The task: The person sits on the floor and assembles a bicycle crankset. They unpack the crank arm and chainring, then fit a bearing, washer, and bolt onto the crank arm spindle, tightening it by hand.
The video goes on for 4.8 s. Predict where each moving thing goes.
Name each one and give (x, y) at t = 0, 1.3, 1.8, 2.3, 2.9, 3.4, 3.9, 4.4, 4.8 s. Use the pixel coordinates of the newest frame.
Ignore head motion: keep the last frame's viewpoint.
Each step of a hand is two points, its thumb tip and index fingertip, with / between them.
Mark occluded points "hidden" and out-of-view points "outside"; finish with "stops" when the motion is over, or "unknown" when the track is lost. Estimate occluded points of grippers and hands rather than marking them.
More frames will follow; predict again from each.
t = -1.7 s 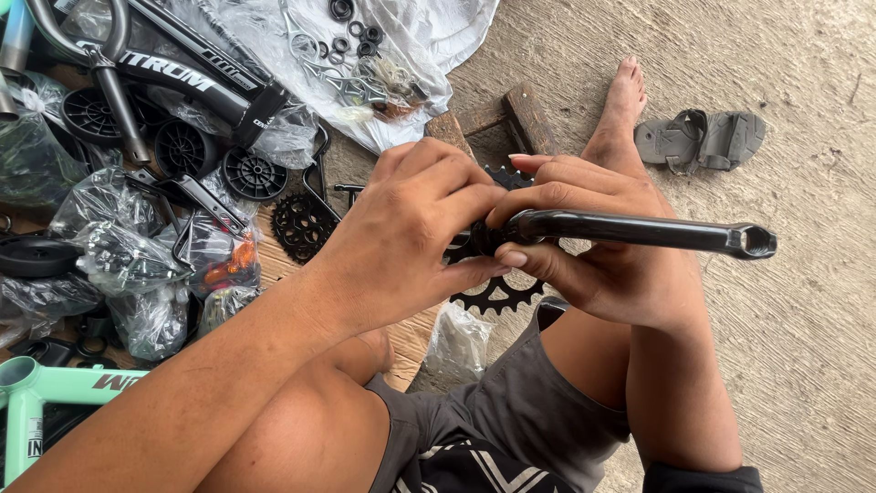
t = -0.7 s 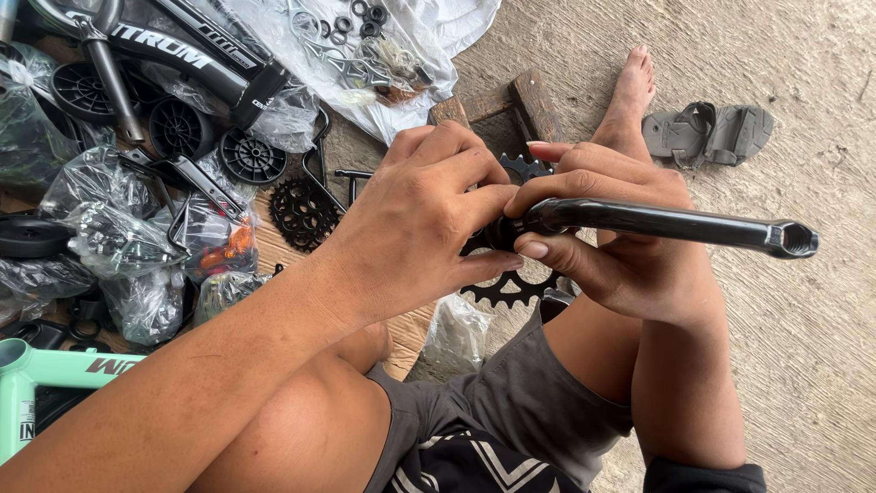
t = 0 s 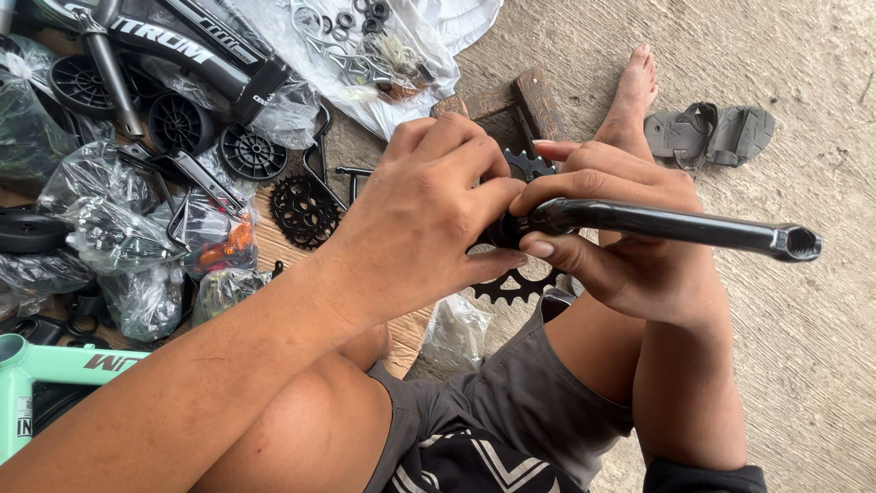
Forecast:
left hand: (520, 257)/(508, 204) (522, 258)/(548, 142) (511, 264)/(557, 137) (520, 262)/(560, 126) (512, 249)/(562, 117) (523, 255)/(568, 120) stops
right hand: (518, 247)/(525, 210) (517, 240)/(527, 207) (520, 239)/(529, 200) (519, 244)/(529, 204) (518, 250)/(525, 200) (523, 245)/(533, 195) (522, 245)/(532, 201) stops

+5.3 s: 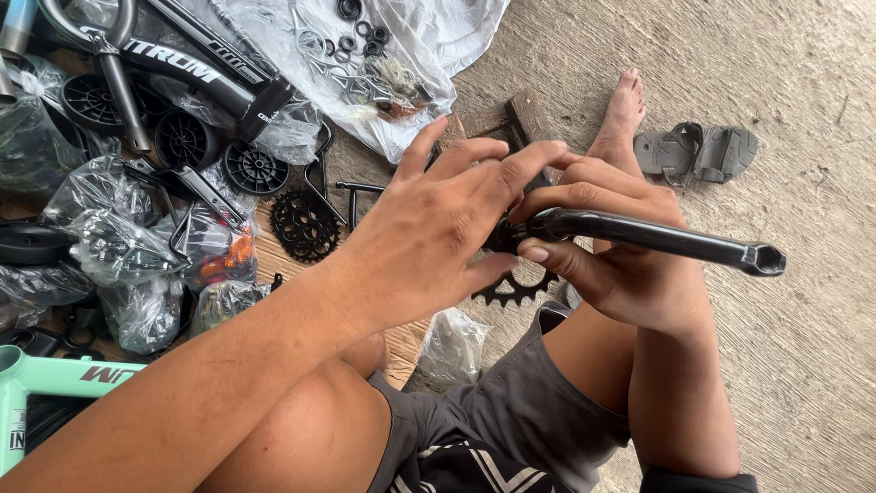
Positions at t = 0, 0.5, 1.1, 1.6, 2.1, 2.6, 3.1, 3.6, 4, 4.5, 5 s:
left hand: (513, 263)/(558, 141) (521, 275)/(558, 138) (510, 263)/(560, 140) (505, 250)/(562, 144) (515, 264)/(562, 140) (513, 274)/(560, 136) (522, 266)/(561, 134) (519, 268)/(556, 135) (494, 249)/(563, 139) (508, 259)/(559, 144) (520, 277)/(561, 137)

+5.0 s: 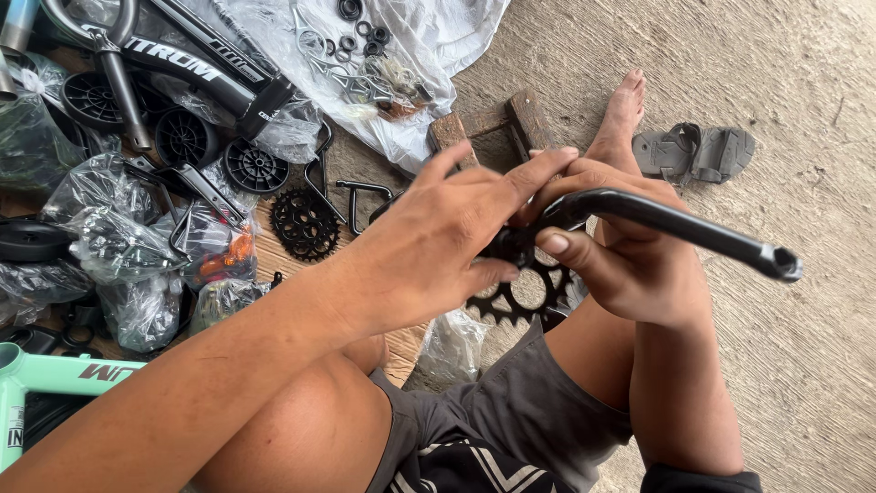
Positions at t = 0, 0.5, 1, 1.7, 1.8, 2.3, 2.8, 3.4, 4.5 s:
black crank arm with chainring: (552, 219) (535, 227) (509, 211) (464, 148) (471, 139) (480, 177) (456, 245) (463, 224) (468, 166)
left hand: (522, 275)/(563, 135) (536, 289)/(530, 202) (509, 243)/(472, 227) (392, 103)/(414, 137) (397, 112)/(426, 145) (409, 199)/(407, 170) (404, 332)/(392, 306) (428, 252)/(413, 212) (445, 197)/(430, 185)
right hand: (533, 240)/(531, 208) (551, 214)/(535, 212) (488, 230)/(493, 210) (516, 200)/(506, 156) (518, 183)/(514, 147) (528, 202)/(553, 193) (514, 260)/(527, 234) (503, 244)/(501, 255) (482, 205)/(479, 196)

